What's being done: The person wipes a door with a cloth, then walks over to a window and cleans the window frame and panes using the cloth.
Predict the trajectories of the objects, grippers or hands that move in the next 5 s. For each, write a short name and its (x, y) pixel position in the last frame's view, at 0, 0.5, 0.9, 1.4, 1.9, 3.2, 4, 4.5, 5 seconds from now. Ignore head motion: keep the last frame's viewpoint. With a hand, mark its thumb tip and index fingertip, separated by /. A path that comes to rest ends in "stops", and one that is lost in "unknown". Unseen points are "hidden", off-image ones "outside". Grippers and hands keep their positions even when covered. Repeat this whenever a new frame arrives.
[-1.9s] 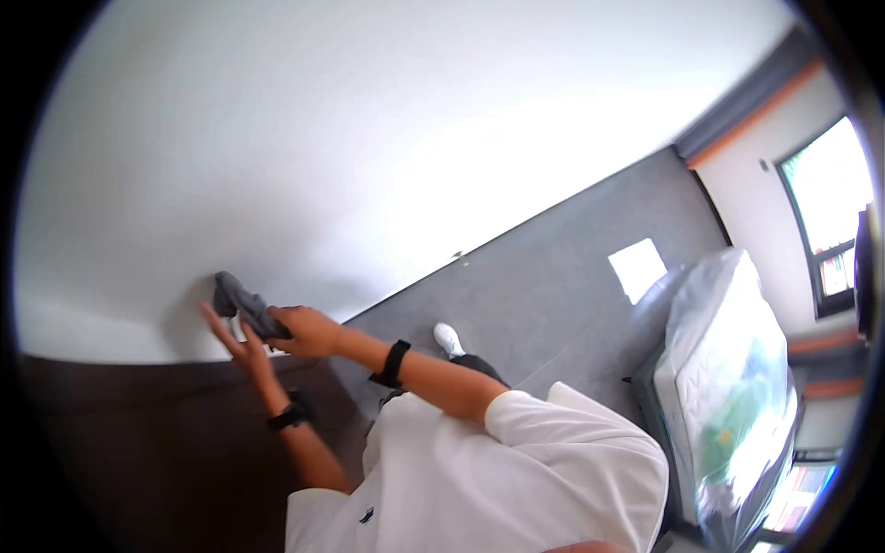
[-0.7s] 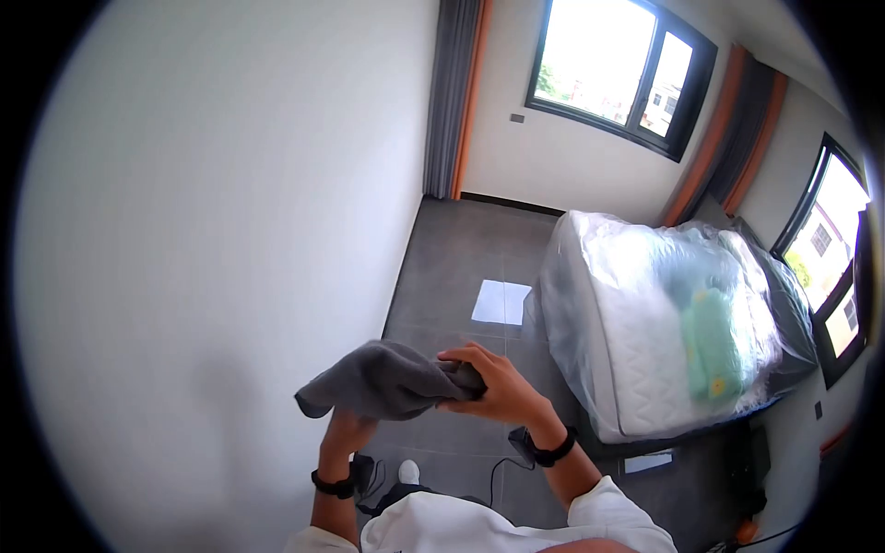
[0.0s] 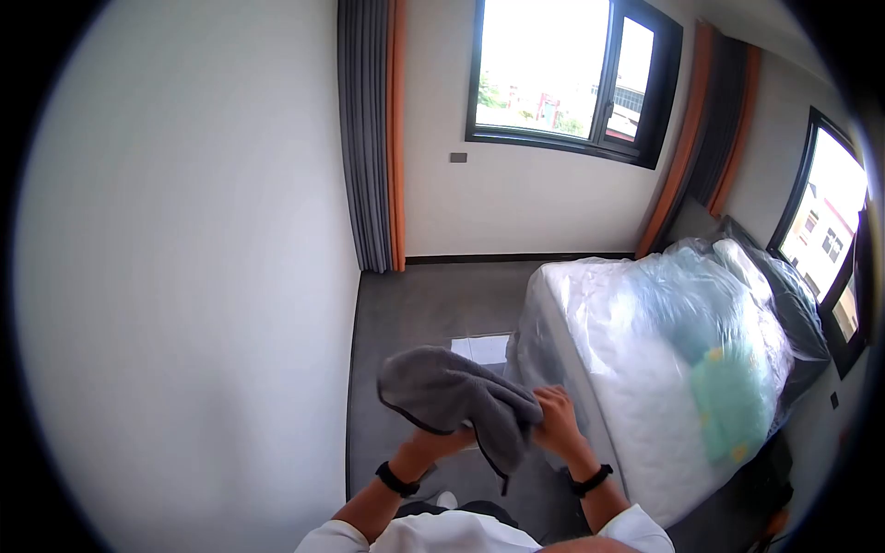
gray and blue cleaning cloth: (459, 400) (457, 320) (522, 301) (507, 227) (498, 133) (410, 106) (400, 48) (548, 15) (502, 31)
left hand: (488, 426)/(485, 396) (453, 323)/(459, 291) (503, 337)/(519, 307) (526, 260)/(524, 237) (507, 145)/(500, 126) (395, 139)/(382, 116) (392, 175)/(394, 159) (386, 177)/(395, 161) (412, 204)/(382, 178)
right hand: (524, 416)/(521, 399) (480, 359)/(505, 363) (549, 302)/(565, 289) (511, 230)/(506, 204) (513, 122)/(495, 121) (385, 115)/(387, 88) (384, 57)/(380, 34) (535, 11)/(535, 7) (482, 35)/(481, 28)

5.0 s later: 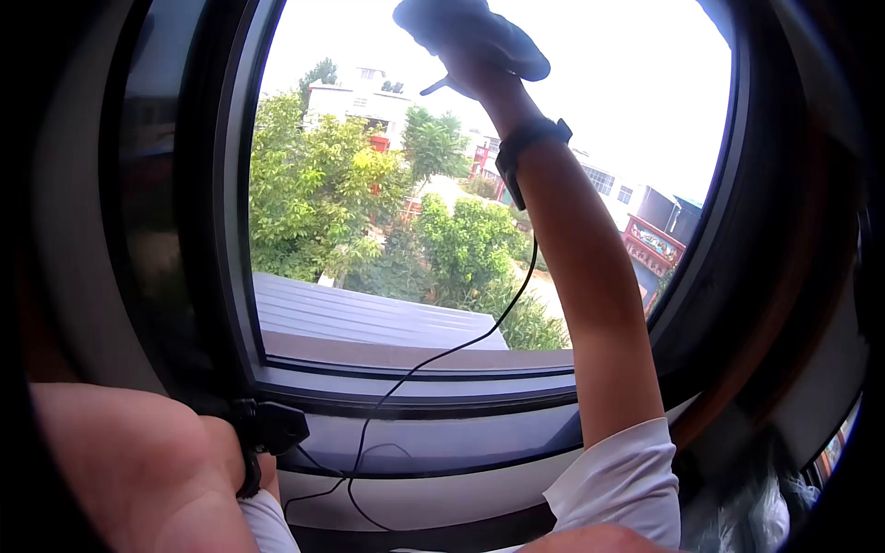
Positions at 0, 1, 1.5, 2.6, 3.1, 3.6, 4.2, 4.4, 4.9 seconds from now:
gray and blue cleaning cloth: (470, 30) (583, 12) (666, 113) (498, 98) (591, 221) (649, 115) (622, 128) (633, 84) (583, 132)
right hand: (435, 35)/(435, 23) outside/(552, 4) (642, 99)/(646, 97) (457, 120)/(477, 79) (574, 226)/(576, 204) (626, 125)/(638, 102) (610, 134)/(609, 114) (611, 86)/(616, 74) (535, 133)/(530, 117)

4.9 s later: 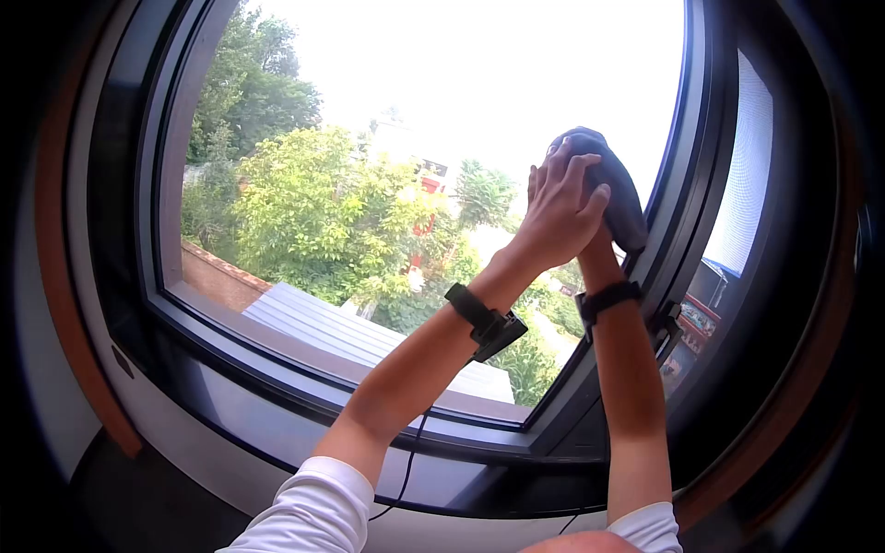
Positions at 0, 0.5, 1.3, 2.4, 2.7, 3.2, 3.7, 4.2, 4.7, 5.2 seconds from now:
gray and blue cleaning cloth: (597, 173) (679, 129) (648, 91) (500, 101) (473, 71) (586, 127) (640, 178) (596, 128) (408, 82) (564, 150)
left hand: (606, 188)/(594, 156) (572, 265)/(609, 236) (668, 148)/(676, 124) (509, 36)/(526, 41) (429, 31)/(439, 29) (596, 113)/(599, 97) (651, 199)/(653, 189) (596, 147)/(600, 128) (398, 93)/(408, 65) (581, 191)/(589, 153)
right hand: (553, 175)/(551, 159) (665, 116)/(672, 109) (635, 110)/(644, 92) (548, 60)/(557, 74) (469, 56)/(471, 55) (559, 115)/(571, 96) (603, 197)/(614, 166) (562, 134)/(574, 114) (378, 76)/(379, 68) (548, 175)/(565, 148)

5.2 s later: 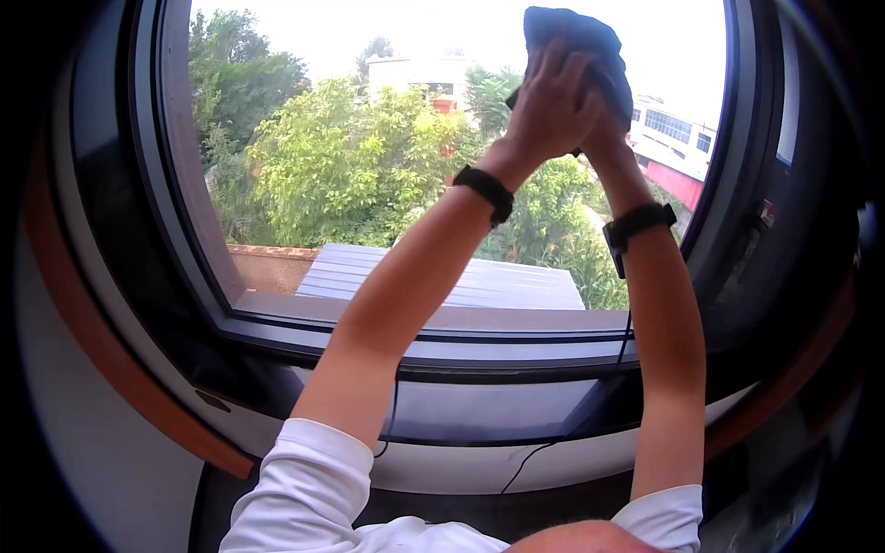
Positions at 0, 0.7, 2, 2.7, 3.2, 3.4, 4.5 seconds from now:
gray and blue cleaning cloth: (578, 61) (597, 99) (569, 159) (513, 158) (336, 192) (303, 188) (484, 172)
left hand: (607, 101)/(605, 62) (604, 132)/(602, 89) (598, 212)/(578, 154) (542, 213)/(518, 153) (372, 216)/(340, 184) (327, 198)/(298, 176) (545, 207)/(495, 152)
right hand: (568, 87)/(577, 56) (571, 116)/(574, 87) (553, 200)/(554, 180) (487, 216)/(493, 189) (317, 241)/(315, 207) (281, 241)/(279, 201) (472, 242)/(478, 209)

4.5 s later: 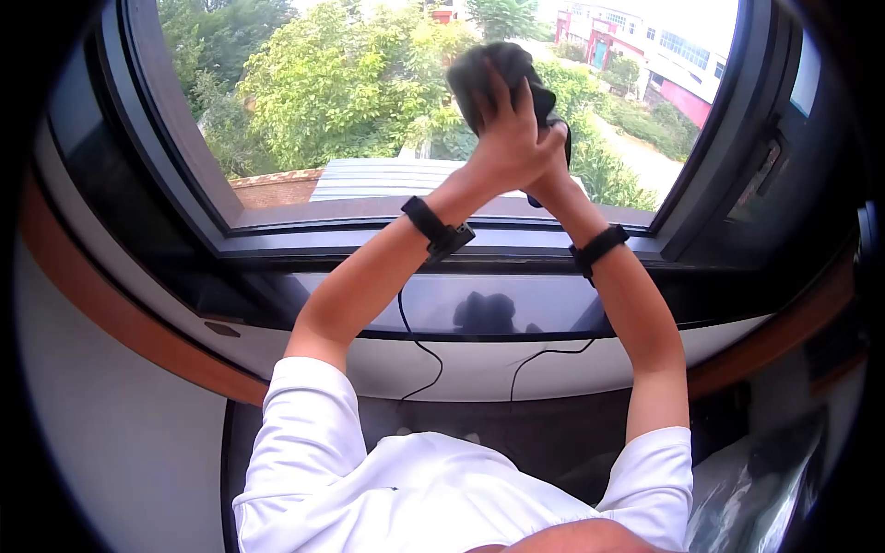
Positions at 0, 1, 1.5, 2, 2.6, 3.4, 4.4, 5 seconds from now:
gray and blue cleaning cloth: (503, 91) hidden hidden (218, 20) outside (518, 241) (614, 288) (685, 288)

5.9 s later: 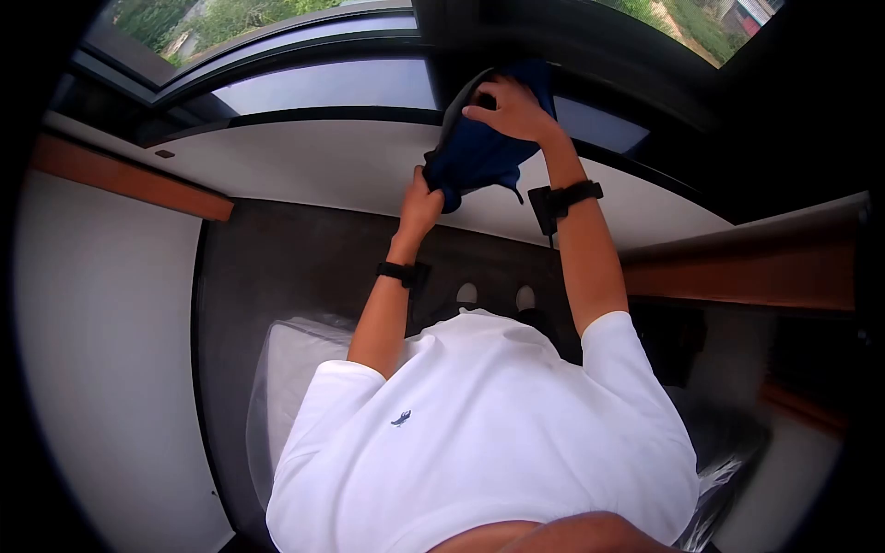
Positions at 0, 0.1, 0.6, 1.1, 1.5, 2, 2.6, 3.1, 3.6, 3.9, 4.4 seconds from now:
gray and blue cleaning cloth: (484, 141) (487, 156) (568, 142) (624, 170) (637, 143) (656, 152) (596, 132) (649, 166) (638, 179) (635, 164) (650, 163)
left hand: (440, 186)/(430, 165) (440, 201)/(429, 179) (539, 180)/(519, 167) (578, 179)/(571, 156) (618, 115)/(621, 88) (654, 115)/(663, 110) (516, 91)/(498, 86) (638, 167)/(637, 148) (630, 182)/(622, 174) (607, 140)/(595, 138) (623, 160)/(651, 133)
right hand: (472, 103)/(481, 88) (469, 103)/(466, 95) (586, 106)/(594, 80) (647, 133)/(650, 117) (652, 137)/(656, 120) (675, 145)/(676, 129) (650, 178)/(652, 138) (657, 155)/(671, 150) (654, 164)/(667, 162) (649, 163)/(660, 142) (655, 148)/(668, 133)

